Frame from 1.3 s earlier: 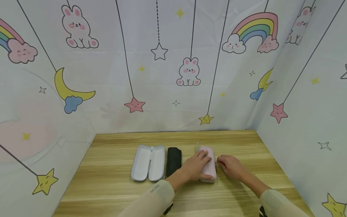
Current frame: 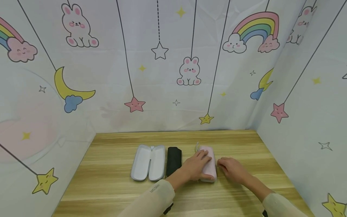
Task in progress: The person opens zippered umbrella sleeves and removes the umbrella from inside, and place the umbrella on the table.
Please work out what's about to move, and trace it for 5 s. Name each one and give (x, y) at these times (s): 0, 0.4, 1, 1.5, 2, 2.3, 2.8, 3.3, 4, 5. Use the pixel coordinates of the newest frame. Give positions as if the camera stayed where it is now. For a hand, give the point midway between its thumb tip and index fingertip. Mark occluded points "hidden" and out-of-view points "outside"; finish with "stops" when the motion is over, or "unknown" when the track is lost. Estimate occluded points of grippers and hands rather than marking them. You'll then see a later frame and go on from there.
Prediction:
right hand: (214, 166) (215, 167) (215, 169) (216, 171) (216, 172) (216, 173) (216, 174) (216, 175) (220, 169) (222, 159)

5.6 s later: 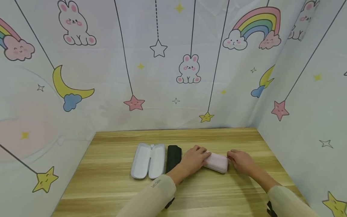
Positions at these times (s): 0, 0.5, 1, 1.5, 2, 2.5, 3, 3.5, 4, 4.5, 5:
right hand: (224, 157) (225, 159) (226, 160) (226, 162) (226, 163) (227, 166) (226, 168) (225, 171) stops

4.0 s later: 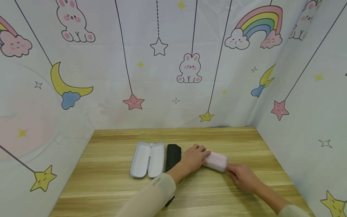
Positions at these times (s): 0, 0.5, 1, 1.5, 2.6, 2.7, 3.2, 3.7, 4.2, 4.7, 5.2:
left hand: (205, 156) (205, 156) (205, 155) (204, 157) (208, 165) stops
right hand: (223, 172) (222, 173) (223, 171) (225, 164) (216, 149) (215, 149) (216, 150) (216, 152) (217, 155) stops

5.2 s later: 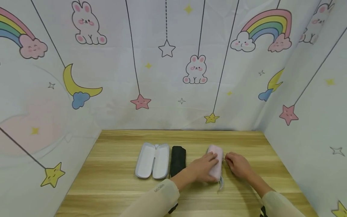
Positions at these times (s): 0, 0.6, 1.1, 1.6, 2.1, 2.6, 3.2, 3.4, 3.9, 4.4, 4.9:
right hand: (222, 159) (221, 162) (221, 164) (221, 166) (221, 167) (221, 170) (222, 172) (222, 172) (222, 171) (223, 157) (216, 147)

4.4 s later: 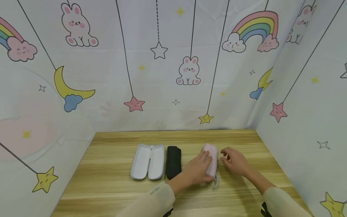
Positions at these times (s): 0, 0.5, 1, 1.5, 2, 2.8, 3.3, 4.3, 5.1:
left hand: (209, 165) (209, 165) (208, 164) (202, 163) (193, 158) (190, 156) (198, 153) (202, 154) (202, 154)
right hand: (217, 155) (210, 146) (205, 145) (210, 147) (215, 151) (214, 154) (211, 158) (208, 162) (209, 162)

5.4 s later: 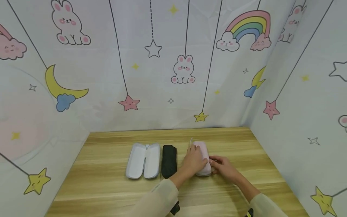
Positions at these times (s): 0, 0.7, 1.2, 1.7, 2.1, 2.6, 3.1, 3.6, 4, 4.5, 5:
left hand: (199, 152) (203, 153) (204, 154) (204, 155) (204, 155) (204, 156) (202, 154) (195, 150) (193, 150) (188, 148) (183, 145)

